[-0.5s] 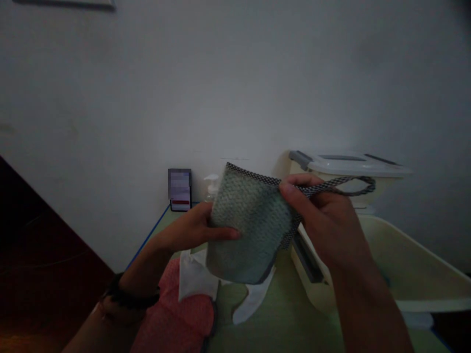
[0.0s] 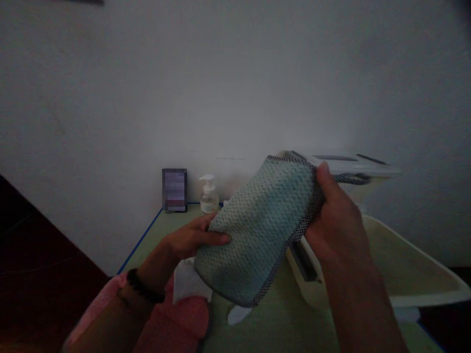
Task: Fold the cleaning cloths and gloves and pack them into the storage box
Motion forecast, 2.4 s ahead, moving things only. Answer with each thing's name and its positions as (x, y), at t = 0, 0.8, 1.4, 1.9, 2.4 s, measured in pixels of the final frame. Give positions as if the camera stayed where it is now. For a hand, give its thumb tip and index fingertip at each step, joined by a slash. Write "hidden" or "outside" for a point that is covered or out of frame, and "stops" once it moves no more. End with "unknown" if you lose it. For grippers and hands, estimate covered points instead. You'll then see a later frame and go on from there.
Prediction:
green cleaning cloth with checkered trim: (258, 228) (245, 227) (262, 212) (220, 237) (228, 244)
left hand: (230, 244)/(241, 228) (212, 231)/(225, 225) (209, 236)/(222, 227) (188, 235)/(190, 232) (206, 280)/(213, 264)
right hand: (315, 163)/(299, 169) (280, 177)/(271, 173) (303, 174)/(293, 170) (251, 208)/(244, 207) (250, 227)/(245, 229)

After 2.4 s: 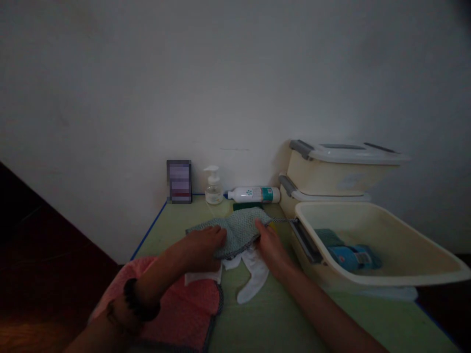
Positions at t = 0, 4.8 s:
left hand: (215, 265)/(220, 251) (199, 235)/(198, 231)

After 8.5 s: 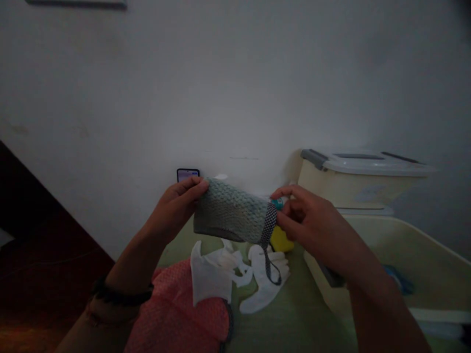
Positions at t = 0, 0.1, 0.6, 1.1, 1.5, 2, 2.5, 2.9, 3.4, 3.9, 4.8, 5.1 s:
green cleaning cloth with checkered trim: (234, 213) (236, 213) (243, 213) (244, 214) (241, 214) (234, 200) (236, 201) (228, 212) (233, 227) (233, 235) (237, 228) (239, 234)
left hand: (209, 184)/(210, 192) (207, 182)/(208, 190) (215, 186)/(223, 198) (214, 181)/(216, 185) (215, 185)/(225, 206) (209, 180)/(211, 188) (210, 183)/(207, 189) (221, 193)/(217, 189) (234, 210)/(238, 209) (236, 215)/(240, 212) (229, 216)/(230, 209) (232, 220)/(234, 212)
right hand: (273, 213)/(267, 201) (274, 209)/(257, 194) (259, 204)/(255, 185) (273, 193)/(265, 169) (255, 202)/(253, 181) (258, 199)/(259, 179) (267, 191)/(261, 186) (258, 206)/(257, 191) (243, 215)/(243, 205) (242, 218)/(240, 210) (257, 218)/(256, 199) (258, 225)/(255, 219)

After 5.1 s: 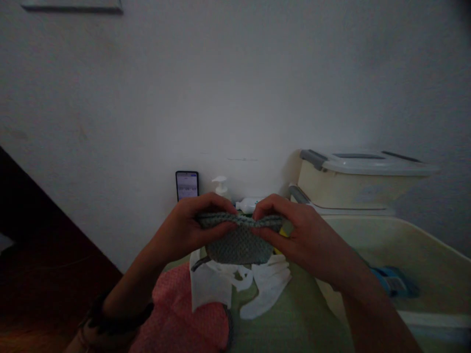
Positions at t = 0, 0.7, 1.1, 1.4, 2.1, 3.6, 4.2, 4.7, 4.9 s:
green cleaning cloth with checkered trim: (238, 239) (262, 239) (259, 240) (244, 247) (230, 242) (238, 240) (243, 240) (233, 237) (241, 245)
left hand: (231, 225)/(233, 217) (229, 220)/(221, 213) (222, 213)/(212, 211) (219, 206)/(217, 194) (219, 209)/(216, 211) (221, 225)/(215, 222) (236, 227)/(241, 215) (223, 213)/(224, 211) (232, 226)/(234, 211)
right hand: (257, 230)/(255, 224) (266, 228)/(271, 217) (267, 221)/(267, 211) (264, 220)/(265, 211) (256, 235)/(259, 228) (267, 222)/(263, 211) (248, 222)/(247, 215) (245, 229)/(244, 220) (244, 233)/(244, 232)

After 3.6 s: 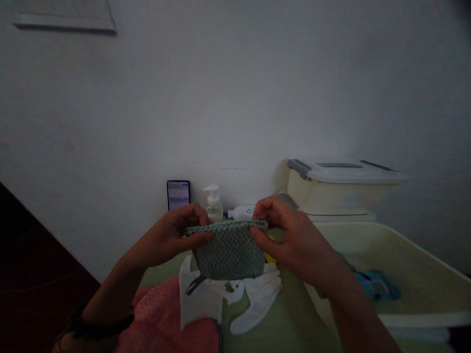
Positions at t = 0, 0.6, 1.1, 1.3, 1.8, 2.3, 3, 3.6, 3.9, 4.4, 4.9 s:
green cleaning cloth with checkered trim: (228, 250) (233, 250) (222, 247) (230, 255) (223, 266) (236, 245) (240, 249) (239, 236) (239, 239) (235, 237) (234, 234)
left hand: (212, 235)/(205, 232) (225, 237)/(231, 224) (212, 223)/(214, 221) (221, 236)/(223, 221) (217, 236)/(218, 229) (211, 230)/(208, 220) (219, 235)/(217, 224) (223, 227)/(225, 220) (225, 227)/(227, 211) (222, 227)/(223, 211) (214, 220)/(222, 214)
right hand: (256, 231)/(252, 220) (236, 232)/(236, 224) (234, 239)/(233, 229) (233, 243)/(234, 241) (236, 248)/(234, 241) (267, 222)/(265, 227) (257, 221)/(257, 221) (261, 209)/(263, 203) (256, 217)/(250, 210) (253, 225)/(247, 232) (253, 231)/(245, 237)

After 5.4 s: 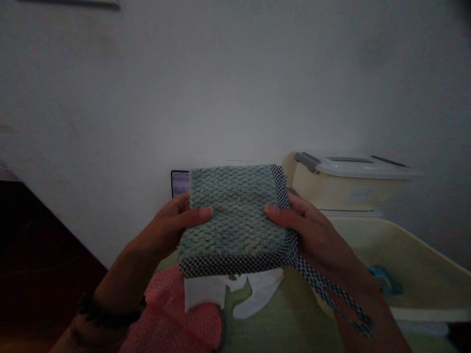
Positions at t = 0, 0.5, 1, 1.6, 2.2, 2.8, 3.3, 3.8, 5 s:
green cleaning cloth with checkered trim: (237, 220) (234, 214) (223, 243) (226, 254) (233, 267) (239, 258) (226, 249) (232, 268) (243, 256)
left hand: (214, 210)/(223, 203) (207, 203)/(218, 200) (216, 239)/(216, 202) (227, 270)/(230, 264) (221, 279)/(230, 266) (216, 263)/(227, 253) (220, 258)/(208, 253) (222, 280)/(222, 261) (228, 275)/(233, 268)
right hand: (263, 206)/(250, 195) (270, 194)/(244, 198) (241, 241)/(242, 227) (243, 281)/(233, 264) (254, 276)/(251, 266) (256, 270)/(256, 265) (250, 276)/(252, 242) (252, 285)/(246, 264) (271, 253)/(258, 263)

